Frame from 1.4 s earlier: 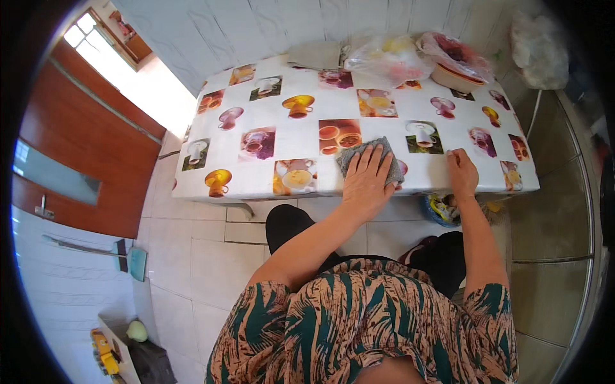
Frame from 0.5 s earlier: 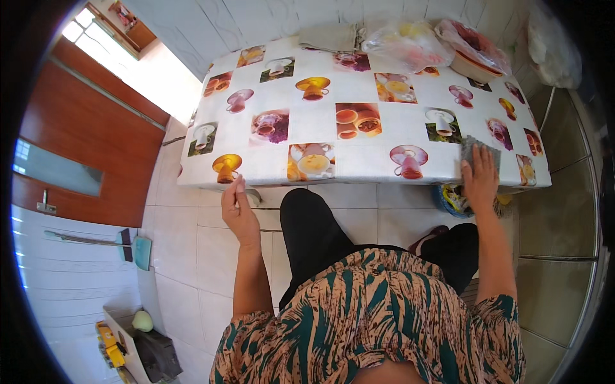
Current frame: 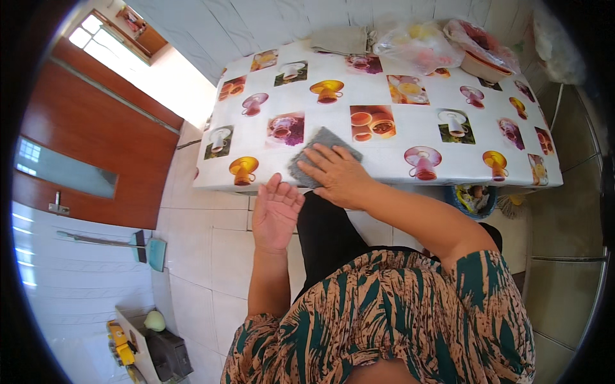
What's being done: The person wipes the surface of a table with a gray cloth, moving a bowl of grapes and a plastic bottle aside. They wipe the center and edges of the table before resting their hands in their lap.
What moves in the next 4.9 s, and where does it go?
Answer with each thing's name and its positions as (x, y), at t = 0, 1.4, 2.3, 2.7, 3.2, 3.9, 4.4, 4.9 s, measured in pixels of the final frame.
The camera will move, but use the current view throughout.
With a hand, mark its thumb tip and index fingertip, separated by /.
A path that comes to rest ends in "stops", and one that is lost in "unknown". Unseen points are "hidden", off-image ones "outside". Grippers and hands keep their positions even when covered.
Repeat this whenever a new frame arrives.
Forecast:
gray cleaning cloth: (324, 156) (363, 159) (471, 158) (505, 150) (447, 104) (431, 151) (538, 171) (506, 135)
left hand: (257, 189)/(275, 172) (204, 203)/(197, 200) (369, 151)/(378, 128) (365, 150)/(364, 131) (360, 152)/(361, 133) (361, 151)/(362, 133) stops
right hand: (319, 190)/(303, 163) (350, 189)/(347, 158) (455, 177)/(462, 152) (487, 155)/(498, 143) (435, 121)/(438, 101) (418, 176)/(421, 147) (524, 169)/(534, 159) (494, 142)/(502, 127)

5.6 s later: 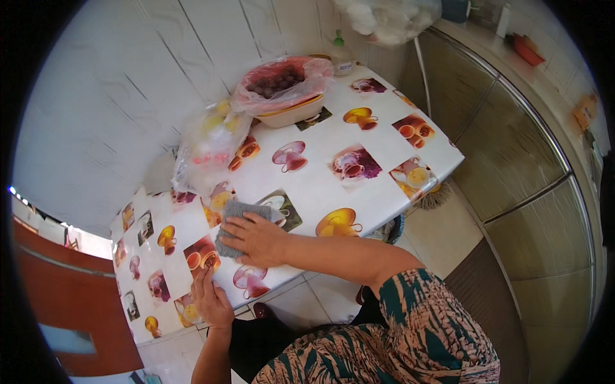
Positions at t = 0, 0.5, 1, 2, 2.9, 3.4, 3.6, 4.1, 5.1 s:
gray cleaning cloth: (242, 228) (437, 144) (247, 262) (275, 158) (240, 212) (164, 216) (170, 214) (164, 214) (204, 227)
left hand: (215, 286)/(209, 271) (220, 287)/(213, 270) (222, 275)/(209, 262) (296, 162)/(283, 143) (253, 220)/(239, 194) (172, 204)/(164, 196) (181, 210)/(176, 195) (174, 210)/(169, 197) (220, 228)/(209, 204)
right hand: (242, 257)/(226, 234) (418, 151)/(427, 133) (248, 268)/(237, 240) (341, 197)/(359, 176) (352, 189)/(365, 170) stops

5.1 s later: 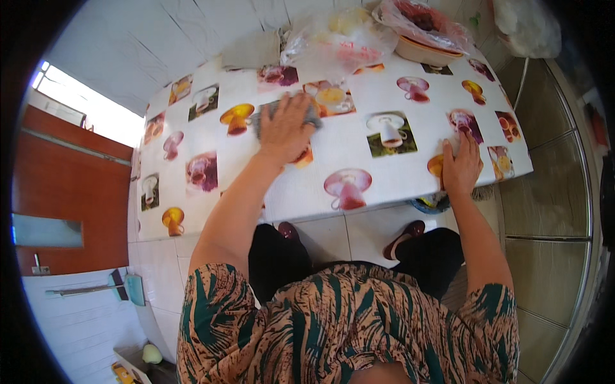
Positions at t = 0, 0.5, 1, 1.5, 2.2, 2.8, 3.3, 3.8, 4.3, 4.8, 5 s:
gray cleaning cloth: (286, 118) (298, 191) (238, 188) (336, 188) stops
left hand: (306, 126)/(301, 97) (324, 201)/(316, 168) (256, 182)/(237, 160) (313, 185)/(312, 172) (309, 200)/(318, 186) (326, 237)/(299, 273) (326, 241)/(300, 276) (369, 261)/(379, 252) (396, 267)/(410, 258) (396, 274)/(408, 269) (393, 273)/(405, 273)
right hand: (447, 143)/(463, 133) (457, 156)/(462, 142) (409, 219)/(410, 206) (377, 220)/(375, 207) (356, 222)/(351, 210) (339, 245)/(313, 235) (340, 251)/(311, 243) (397, 260)/(335, 218) (388, 255)/(338, 254) (396, 273)/(332, 247) (389, 275)/(329, 247)

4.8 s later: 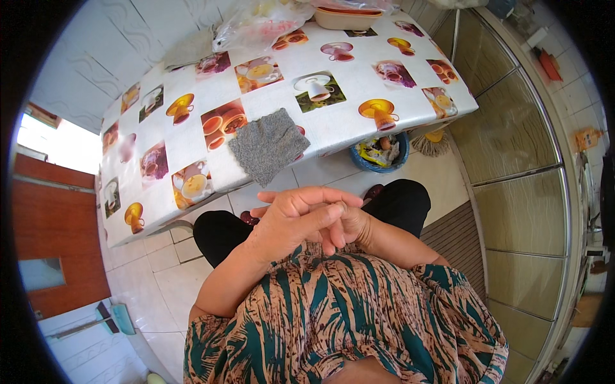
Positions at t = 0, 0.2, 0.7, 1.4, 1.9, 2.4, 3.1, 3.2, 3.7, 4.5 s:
left hand: (340, 205)/(356, 202) (339, 208)/(354, 208) (341, 214)/(350, 215) (335, 209)/(348, 211) (338, 212)/(351, 205) (334, 217)/(344, 216) (334, 214)/(344, 215) (333, 214)/(345, 214) (297, 192)/(318, 177) (340, 183)/(336, 182)
right hand: (342, 208)/(277, 203) (336, 211)/(275, 205) (335, 212)/(313, 241) (325, 213)/(304, 236) (332, 212)/(278, 213) (332, 213)/(280, 222) (330, 217)/(281, 221) (330, 218)/(282, 221) (315, 192)/(304, 159) (357, 214)/(359, 204)

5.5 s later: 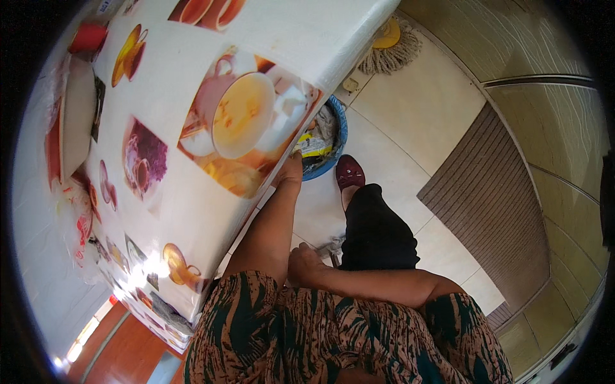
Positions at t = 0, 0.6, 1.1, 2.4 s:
crumpled paper scrap: hidden (279, 166) (278, 173) (297, 162)
left hand: (294, 149)/(280, 153) (279, 172)/(278, 173) (275, 194)/(272, 193) (279, 207)/(278, 207)
right hand: (290, 276)/(295, 271) (287, 206)/(291, 204) (286, 177)/(288, 180) (297, 169)/(304, 165)

